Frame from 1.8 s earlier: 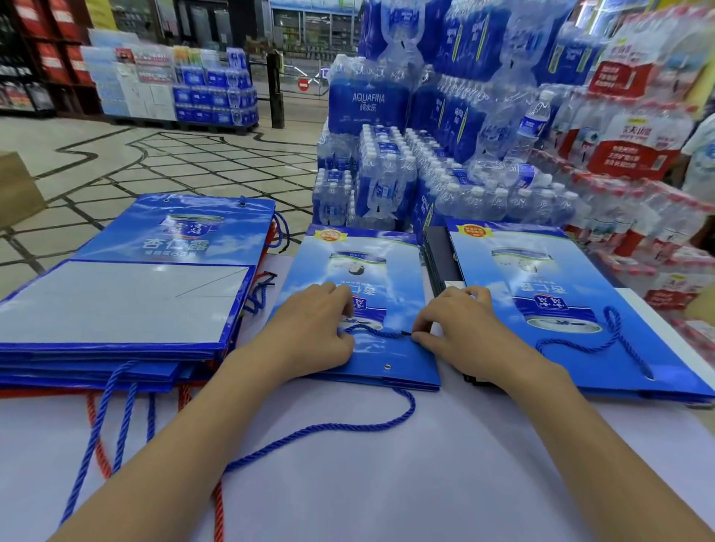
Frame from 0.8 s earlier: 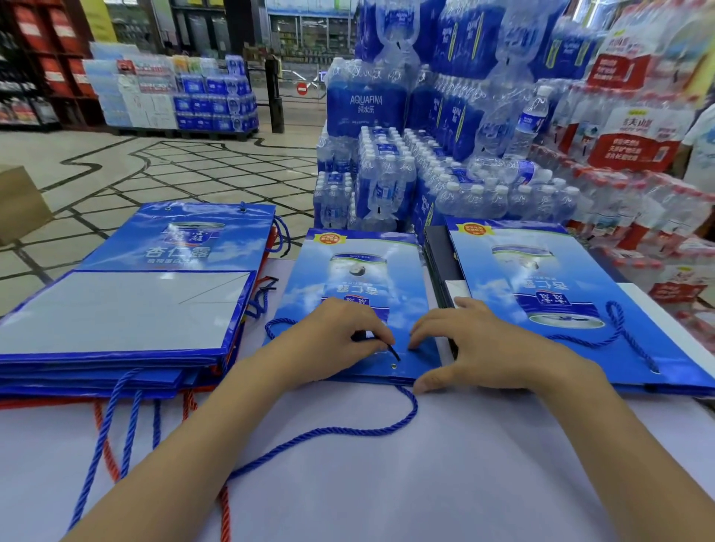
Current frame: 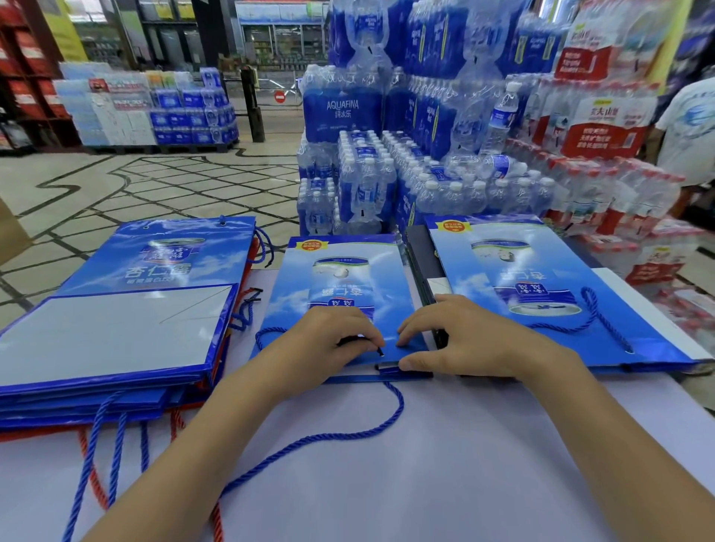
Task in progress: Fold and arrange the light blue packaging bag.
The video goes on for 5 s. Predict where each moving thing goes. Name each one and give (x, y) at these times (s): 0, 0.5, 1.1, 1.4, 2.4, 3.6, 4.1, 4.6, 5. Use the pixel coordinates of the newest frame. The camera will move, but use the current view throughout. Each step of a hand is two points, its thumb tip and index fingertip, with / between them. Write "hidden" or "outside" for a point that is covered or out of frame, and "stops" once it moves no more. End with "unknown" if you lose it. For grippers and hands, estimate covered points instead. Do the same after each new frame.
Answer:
light blue paper bag with rope handles: (344, 297) (340, 291) (335, 287) (333, 286) (328, 290) (332, 293) (335, 287) (338, 288) (340, 296)
left hand: (373, 341)/(384, 344) (367, 330)/(380, 312) (373, 317)/(385, 312) (362, 315)/(376, 311) (362, 316)/(376, 316) (379, 337)/(386, 332) (354, 299)/(363, 306) (370, 333)/(376, 309) (384, 355)/(376, 340)
right hand: (397, 363)/(394, 345) (399, 320)/(409, 314) (384, 308)/(404, 326) (387, 319)/(402, 330) (387, 327)/(398, 333) (387, 337)/(397, 323) (384, 354)/(405, 345) (384, 323)/(411, 333) (421, 291)/(414, 299)

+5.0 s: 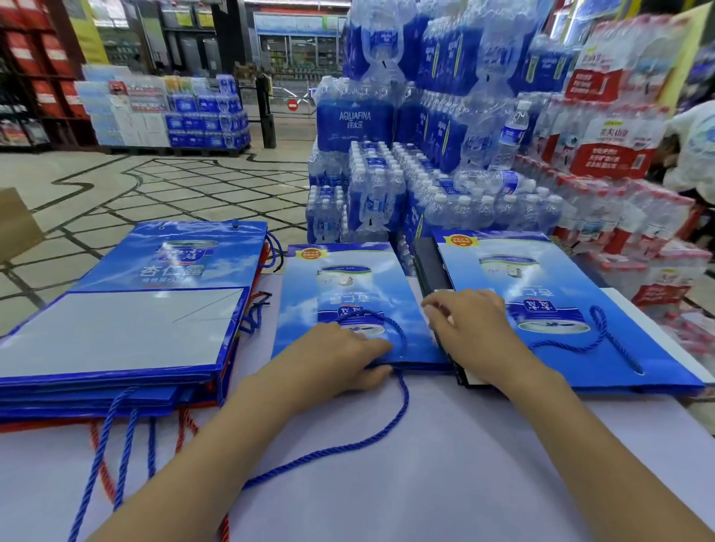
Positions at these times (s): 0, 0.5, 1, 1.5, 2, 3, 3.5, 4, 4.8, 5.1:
light blue paper bag with rope handles: (349, 304) (341, 252) (361, 264) (321, 242) (354, 282) (364, 316) (353, 323) (343, 301) stops
left hand: (391, 364)/(382, 348) (346, 267)/(344, 267) (376, 291)/(380, 280) (268, 231)/(283, 239) (330, 278)/(290, 299) (360, 290)/(351, 296) (368, 290)/(361, 290) (346, 336)/(376, 325) (366, 347)/(378, 333) (377, 339)/(379, 341)
right hand: (428, 302)/(421, 310) (356, 324)/(353, 334) (381, 300)/(356, 294) (349, 302)/(335, 313) (405, 291)/(416, 293) (401, 332)/(382, 342) (368, 342)/(385, 353) (387, 337)/(389, 339) stops

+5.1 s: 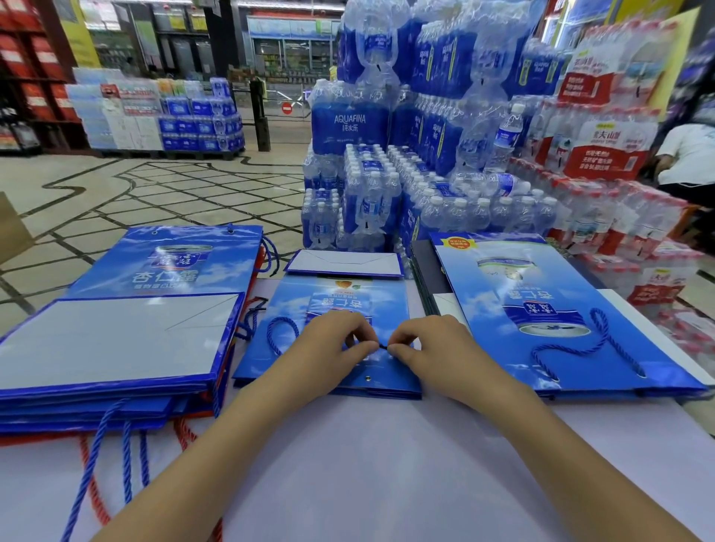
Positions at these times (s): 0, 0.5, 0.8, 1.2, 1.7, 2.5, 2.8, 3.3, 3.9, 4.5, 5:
left hand: (376, 344)/(378, 347) (366, 359)/(375, 367) (363, 357)/(371, 365) (364, 357)/(371, 365) (372, 339)/(380, 340) (364, 335)/(380, 335) (366, 337)/(376, 335) (363, 342)/(376, 342) (365, 341)/(375, 344) (366, 335)/(372, 338) (370, 341)/(376, 340)
right hand: (390, 340)/(384, 347) (380, 388)/(384, 363) (381, 385)/(389, 370) (383, 379)/(391, 374) (391, 343)/(399, 350) (381, 341)/(393, 353) (386, 354)/(399, 359) (385, 362)/(394, 367) (383, 352)/(395, 360) stops

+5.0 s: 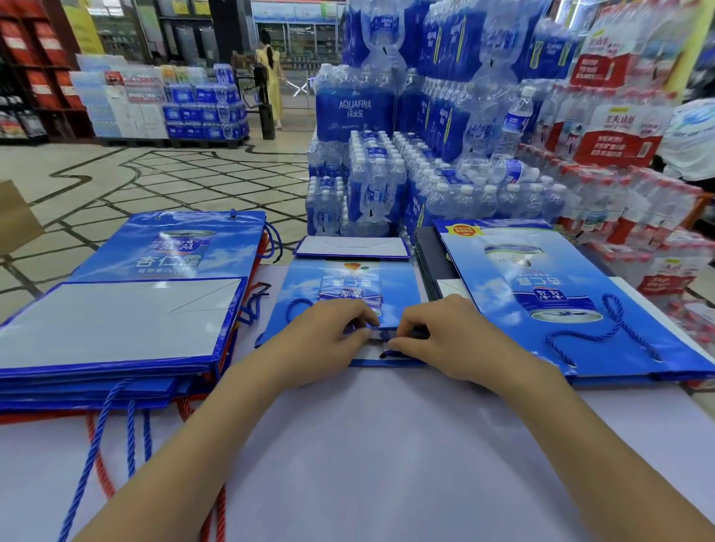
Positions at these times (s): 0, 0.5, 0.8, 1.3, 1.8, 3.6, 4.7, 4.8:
light blue paper bag with rope handles: (349, 292) (346, 294) (348, 298) (350, 304) (350, 303) outside (594, 285) (593, 284)
left hand: (372, 326)/(378, 325) (360, 305)/(355, 329) (374, 292)/(358, 315) (333, 282)/(345, 245) (316, 310)/(302, 299) (546, 200)/(518, 207) (500, 287)/(467, 296) (498, 287)/(469, 299)
right hand: (385, 339)/(401, 344) (384, 346)/(420, 354) (375, 349)/(415, 350) (381, 333)/(392, 341) (391, 326)/(414, 311) (647, 173)/(654, 180) (608, 299)/(646, 318) (612, 300)/(636, 310)

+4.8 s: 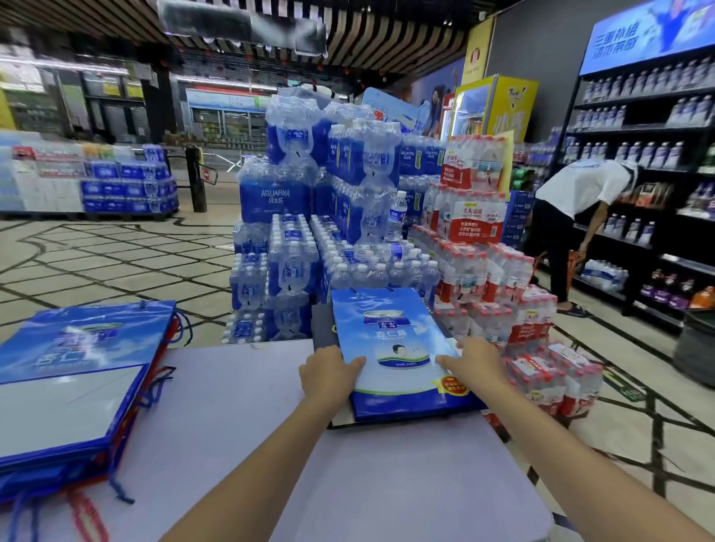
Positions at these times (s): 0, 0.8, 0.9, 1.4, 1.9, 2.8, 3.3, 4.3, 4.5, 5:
light blue paper bag with rope handles: (395, 349) (345, 352) stops
light blue paper bag with rope handles: (64, 380) (18, 390) (22, 387) (79, 314) (256, 287) (256, 331) (244, 360) (217, 372) (209, 369) (223, 373)
left hand: (360, 353)/(343, 364) outside outside (7, 334)/outside (209, 325)/(208, 313) (240, 346)/(241, 333) (219, 352)/(213, 350) (262, 421)/(261, 416) (257, 383)/(253, 386) (209, 374)/(196, 373)
right hand: (439, 355)/(455, 360) (67, 390)/(131, 367) (82, 397)/(143, 381) (174, 317)/(186, 302) (275, 303)/(281, 300) (317, 316)/(311, 327) (312, 347)/(330, 363) (310, 382)/(322, 388) (279, 369)/(286, 366) (281, 367)/(280, 373)

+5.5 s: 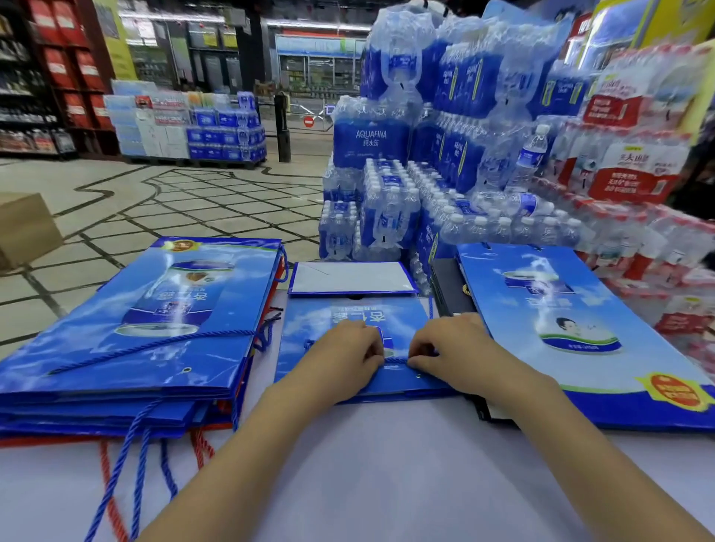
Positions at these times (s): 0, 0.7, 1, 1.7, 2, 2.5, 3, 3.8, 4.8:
left hand: (380, 351)/(379, 354) (389, 360)/(393, 341) (398, 360)/(398, 340) (409, 360)/(413, 363) (406, 355)/(410, 359) (403, 354)/(407, 363) (396, 346)/(399, 353) (378, 345)/(383, 355) (376, 314)/(376, 316)
right hand: (404, 348)/(408, 352) (417, 348)/(420, 341) (424, 342)/(423, 352) (429, 391)/(423, 367) (430, 388)/(428, 375) (420, 366)/(432, 370) (410, 344)/(421, 350) (405, 352)/(419, 363) (404, 377)/(415, 378)

